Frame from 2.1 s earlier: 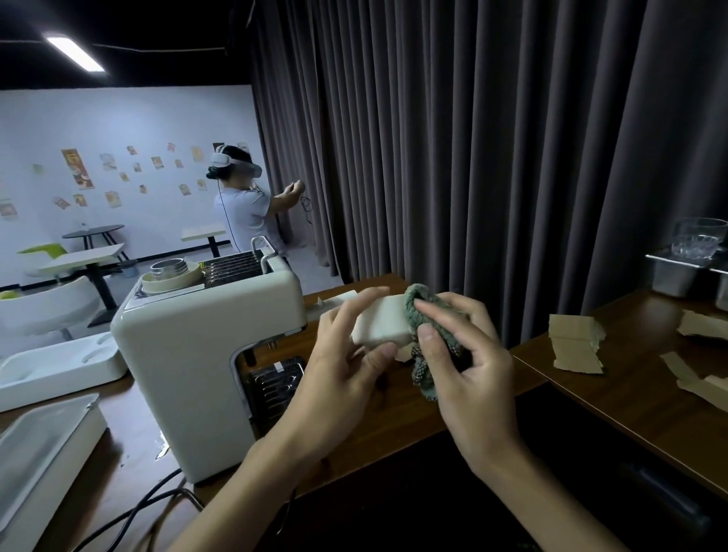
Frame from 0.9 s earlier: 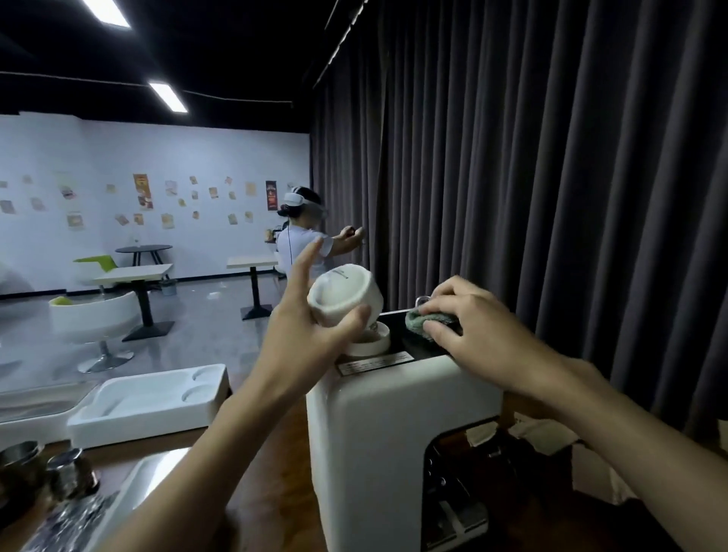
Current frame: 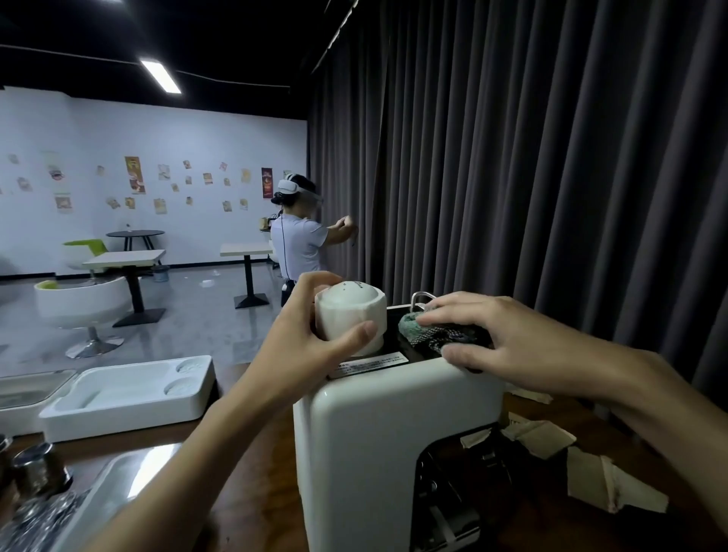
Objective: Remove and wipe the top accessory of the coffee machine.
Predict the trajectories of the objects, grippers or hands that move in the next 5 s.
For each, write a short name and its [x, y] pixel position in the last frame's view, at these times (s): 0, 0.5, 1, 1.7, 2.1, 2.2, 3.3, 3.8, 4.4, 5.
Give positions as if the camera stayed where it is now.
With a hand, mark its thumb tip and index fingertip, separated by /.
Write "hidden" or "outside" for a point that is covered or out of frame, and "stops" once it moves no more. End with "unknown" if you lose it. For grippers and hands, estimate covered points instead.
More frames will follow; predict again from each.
left hand: [373, 328]/[347, 286] [374, 328]/[352, 274] [366, 329]/[324, 262] [356, 322]/[324, 262] [370, 325]/[327, 271] [364, 321]/[326, 268] [375, 325]/[329, 265] [362, 320]/[325, 258] [368, 323]/[324, 261] [360, 326]/[316, 268]
right hand: [438, 347]/[408, 311] [429, 340]/[408, 313] [429, 339]/[408, 313] [430, 341]/[411, 314] [430, 338]/[409, 311] [427, 343]/[407, 310] [435, 350]/[424, 321] [437, 350]/[420, 313] [438, 351]/[416, 308] [438, 355]/[414, 312]

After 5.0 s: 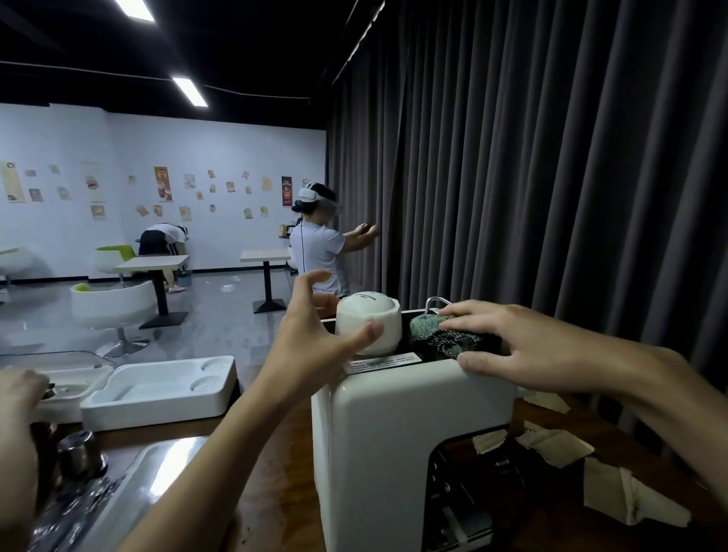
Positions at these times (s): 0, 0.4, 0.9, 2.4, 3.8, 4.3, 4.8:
white round cap: [369, 322] [425, 332] stops
green cleaning cloth: [444, 336] [437, 332] [412, 311] [413, 326] [451, 342] [473, 338] [498, 357]
white coffee machine: [406, 436] [406, 436] [406, 436] [404, 430] [409, 441] [416, 449] [445, 467]
left hand: [377, 327]/[336, 272] [394, 366]/[357, 281] [390, 369]/[357, 288] [377, 373]/[355, 290] [421, 436]/[373, 300] [423, 423]/[401, 307] [506, 431]/[437, 326]
right hand: [451, 356]/[428, 315] [447, 344]/[425, 324] [410, 314]/[401, 308] [406, 333]/[399, 332] [450, 347]/[438, 325] [464, 346]/[454, 326] [497, 364]/[479, 336]

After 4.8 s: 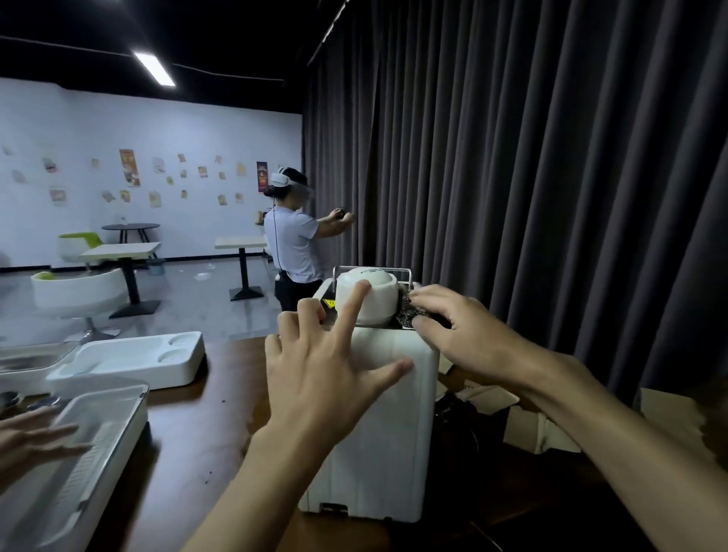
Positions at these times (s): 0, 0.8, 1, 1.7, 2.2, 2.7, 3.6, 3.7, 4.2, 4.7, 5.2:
green cleaning cloth: [415, 311] [409, 331] [343, 271] [311, 301] [324, 326] [404, 334] [383, 338] [377, 340] [352, 341] [334, 335] [418, 329]
white coffee machine: [373, 404] [363, 406] [359, 408] [352, 404] [353, 409] [359, 408] [360, 409] [359, 408] [355, 406] [354, 405] [361, 406]
left hand: [409, 363]/[360, 284] [352, 360]/[314, 327] [337, 355]/[295, 317] [330, 365]/[287, 331] [328, 362]/[282, 315] [347, 355]/[323, 313] [342, 362]/[316, 318] [339, 364]/[316, 316] [307, 365]/[316, 313] [295, 325]/[310, 299] [356, 316]/[323, 287]
right hand: [413, 315]/[403, 295] [413, 340]/[392, 314] [346, 287]/[325, 256] [313, 306]/[298, 300] [345, 348]/[325, 326] [407, 344]/[389, 317] [384, 357]/[377, 324] [374, 354]/[368, 324] [337, 362]/[350, 327] [338, 356]/[337, 343] [403, 343]/[411, 317]

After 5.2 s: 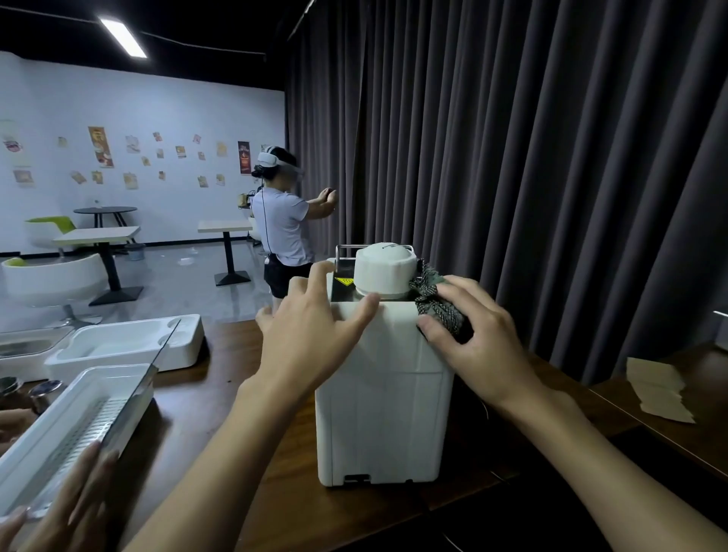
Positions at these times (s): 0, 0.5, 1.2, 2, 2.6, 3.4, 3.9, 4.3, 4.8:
green cleaning cloth: [436, 302] [451, 297] [452, 299] [414, 258] [413, 268] [412, 283] [392, 299] [390, 298] [333, 312]
white coffee machine: [383, 376] [390, 374] [359, 375] [354, 367] [346, 364] [315, 376] [328, 368] [329, 362] [338, 353]
left hand: [376, 290]/[339, 263] [416, 276]/[375, 255] [390, 274]/[355, 239] [403, 309]/[357, 243] [363, 327]/[335, 246] [388, 290]/[370, 284] [349, 271]/[353, 282] [342, 276]/[340, 286] [323, 264]/[321, 285]
right hand: [422, 314]/[427, 291] [430, 315]/[435, 285] [435, 303]/[436, 291] [408, 268]/[398, 237] [410, 274]/[399, 240] [410, 286]/[399, 257] [401, 284]/[397, 265] [399, 308]/[393, 272] [346, 331]/[334, 300]

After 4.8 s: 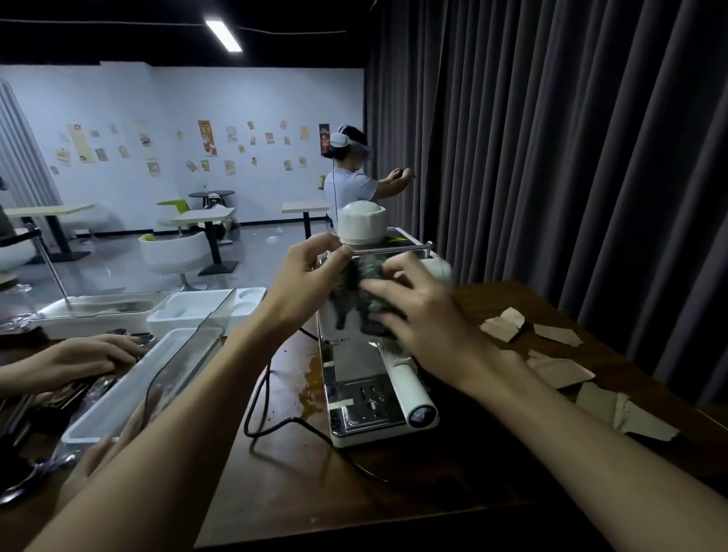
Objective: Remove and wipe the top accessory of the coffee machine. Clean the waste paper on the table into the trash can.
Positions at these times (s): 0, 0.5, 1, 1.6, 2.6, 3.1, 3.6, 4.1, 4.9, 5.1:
green cleaning cloth: [364, 294] [412, 290] [390, 298] [391, 303] [536, 358] [494, 433] [490, 441] stops
left hand: [353, 243]/[352, 265] [353, 246]/[354, 260] [329, 247]/[337, 267] [325, 246]/[333, 267] [541, 380]/[527, 330] [492, 424]/[483, 406] outside outside outside outside/[705, 502]
right hand: [377, 314]/[365, 281] [426, 312]/[419, 281] [404, 319]/[397, 287] [410, 324]/[401, 292] [544, 367]/[557, 341] [518, 424]/[517, 396] outside/[669, 551] outside outside outside

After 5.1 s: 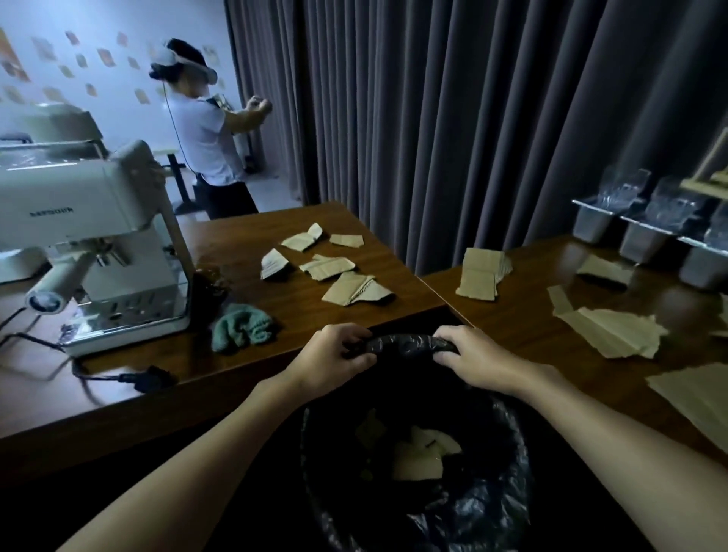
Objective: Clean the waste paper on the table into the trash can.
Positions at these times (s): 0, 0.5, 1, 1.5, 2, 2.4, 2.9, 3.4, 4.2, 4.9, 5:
trash can with black liner: [415, 446] [386, 401] [379, 388] [380, 390] [380, 390] [380, 393] [379, 381] [378, 379] [367, 383] [364, 370] [364, 368]
large folded cardboard scrap: [356, 289] [356, 289] [356, 289] [375, 298] [391, 279] [382, 353] hidden hidden hidden hidden hidden
flat cardboard scrap: [328, 267] [328, 267] [328, 267] [328, 267] [328, 267] [328, 267] [328, 267] [346, 287] [370, 309] hidden hidden
small corrugated cardboard scrap: hidden hidden [330, 225] [330, 225] [330, 225] [330, 225] [330, 225] [330, 225] [330, 225] [331, 255] [335, 260]
left hand: [375, 356]/[371, 330] [352, 317]/[351, 309] [351, 322]/[349, 319] [351, 326]/[345, 321] [350, 325]/[344, 319] [351, 325]/[345, 320] [351, 325]/[345, 321] [351, 325]/[345, 313] [338, 330]/[339, 319] stops
right hand: [431, 353]/[424, 351] [424, 331]/[424, 331] [387, 286]/[388, 280] [382, 292]/[386, 296] [396, 280]/[399, 259] [390, 290]/[385, 292] [337, 281]/[331, 263] [349, 273]/[349, 276] [362, 286]/[350, 281] [342, 278]/[332, 273] [343, 279]/[336, 278]

